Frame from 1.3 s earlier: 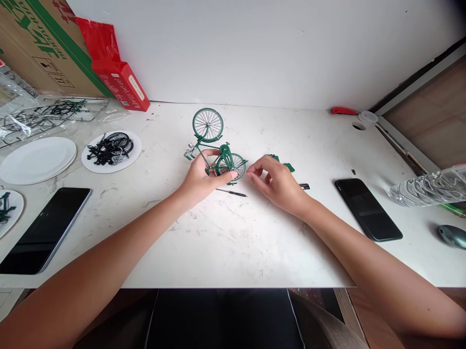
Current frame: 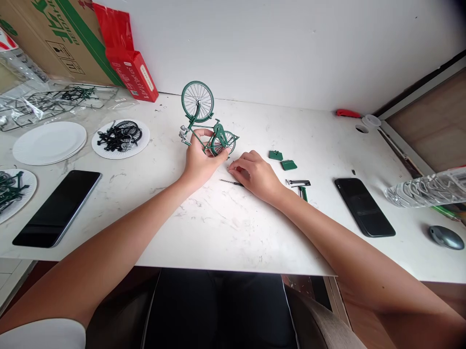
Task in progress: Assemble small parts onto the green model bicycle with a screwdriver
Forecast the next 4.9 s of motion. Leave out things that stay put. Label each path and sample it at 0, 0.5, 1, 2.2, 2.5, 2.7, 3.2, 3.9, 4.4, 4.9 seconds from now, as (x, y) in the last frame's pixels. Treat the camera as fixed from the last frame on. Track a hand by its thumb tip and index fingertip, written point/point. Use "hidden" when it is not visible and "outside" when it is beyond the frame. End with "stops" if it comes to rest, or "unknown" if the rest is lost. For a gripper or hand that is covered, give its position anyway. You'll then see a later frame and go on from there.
green model bicycle: (207, 129) (207, 129) (212, 132) (227, 143) (229, 143) (232, 143) (234, 147) (236, 156) (238, 157) (240, 157)
left hand: (230, 150)/(212, 134) (229, 149)/(213, 135) (236, 153)/(217, 136) (246, 172)/(232, 152) (246, 172)/(234, 153) (246, 173)/(237, 153) (243, 173)/(231, 149) (240, 174)/(234, 172) (237, 176)/(238, 180) (237, 175)/(238, 177)
right hand: (233, 170)/(230, 173) (230, 172)/(229, 173) (241, 161)/(239, 163) (247, 165)/(245, 164) (247, 165)/(246, 163) (246, 167)/(246, 165) (247, 166)/(247, 169) (243, 167)/(247, 172) (242, 169)/(248, 173) (245, 166)/(248, 173)

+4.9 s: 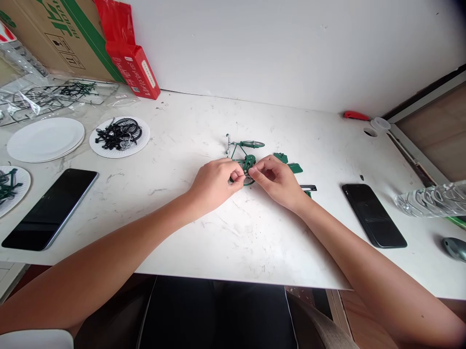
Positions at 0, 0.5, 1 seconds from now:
right hand: (249, 169)/(252, 176) (250, 172)/(250, 176) (218, 228)/(208, 217)

